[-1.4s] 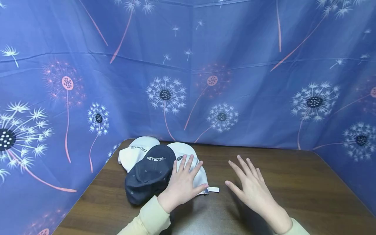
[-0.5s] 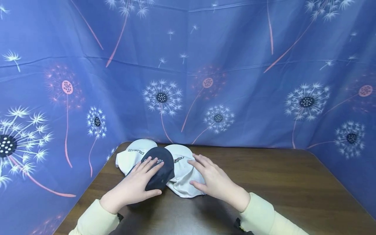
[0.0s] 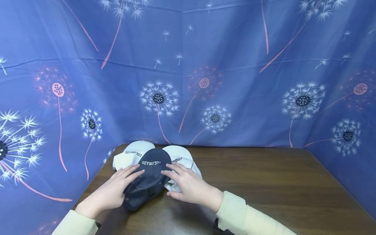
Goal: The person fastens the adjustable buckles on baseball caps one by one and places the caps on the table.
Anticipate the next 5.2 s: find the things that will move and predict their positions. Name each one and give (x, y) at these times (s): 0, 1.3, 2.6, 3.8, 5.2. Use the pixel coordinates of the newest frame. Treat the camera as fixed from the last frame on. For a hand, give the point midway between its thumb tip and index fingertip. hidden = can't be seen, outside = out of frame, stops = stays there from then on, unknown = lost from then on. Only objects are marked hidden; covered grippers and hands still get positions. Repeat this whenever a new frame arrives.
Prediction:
black baseball cap: (148, 176) (148, 176) (149, 172) (168, 155) (204, 163)
left hand: (133, 182) (132, 179) (135, 157) (153, 143) (190, 153)
right hand: (167, 184) (162, 186) (170, 160) (192, 138) (226, 147)

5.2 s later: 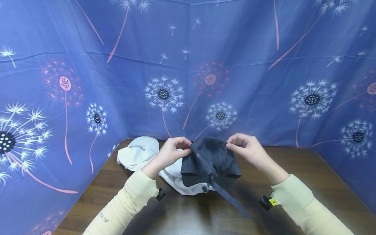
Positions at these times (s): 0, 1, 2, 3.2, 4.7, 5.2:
left hand: (195, 150) (198, 149) (199, 148) (198, 150) (223, 148) (221, 141)
right hand: (231, 145) (236, 154) (223, 168) (233, 164) (234, 157) (235, 157)

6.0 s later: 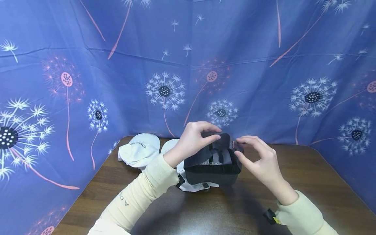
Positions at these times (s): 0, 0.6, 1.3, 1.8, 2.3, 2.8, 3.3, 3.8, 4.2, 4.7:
left hand: (224, 134) (226, 135) (224, 137) (233, 142) (232, 142) (232, 140) (232, 143) stops

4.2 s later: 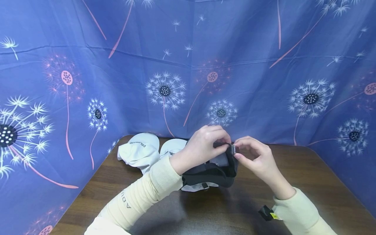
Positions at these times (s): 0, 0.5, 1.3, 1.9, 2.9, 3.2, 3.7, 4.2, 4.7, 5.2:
black baseball cap: (212, 166) (212, 166) (218, 162) (213, 156) stops
left hand: (233, 144) (233, 145) (225, 154) (229, 178) (229, 169) (231, 170) (239, 177) (243, 176) (246, 177) (245, 182)
right hand: (239, 151) (241, 150) (242, 146) (243, 142) stops

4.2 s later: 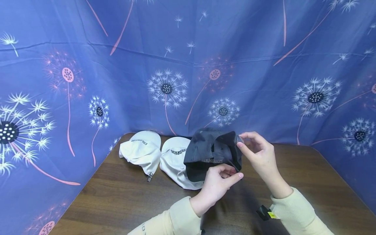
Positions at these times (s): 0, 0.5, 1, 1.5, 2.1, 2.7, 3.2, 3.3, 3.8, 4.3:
left hand: (245, 175) (248, 177) (247, 182) (244, 180) (235, 168) (223, 150) (220, 142) (220, 141) (220, 136) (219, 135)
right hand: (244, 141) (244, 141) (244, 141) (243, 142) (242, 142) (240, 142) (238, 142) (237, 142) (235, 142) (231, 143)

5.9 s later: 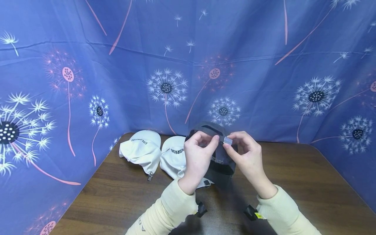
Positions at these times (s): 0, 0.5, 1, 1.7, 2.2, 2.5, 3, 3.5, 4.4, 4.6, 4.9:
left hand: (222, 137) (221, 137) (223, 138) (225, 141) (221, 141) (224, 143) (226, 146) (228, 144) (221, 138) (221, 137) (222, 135)

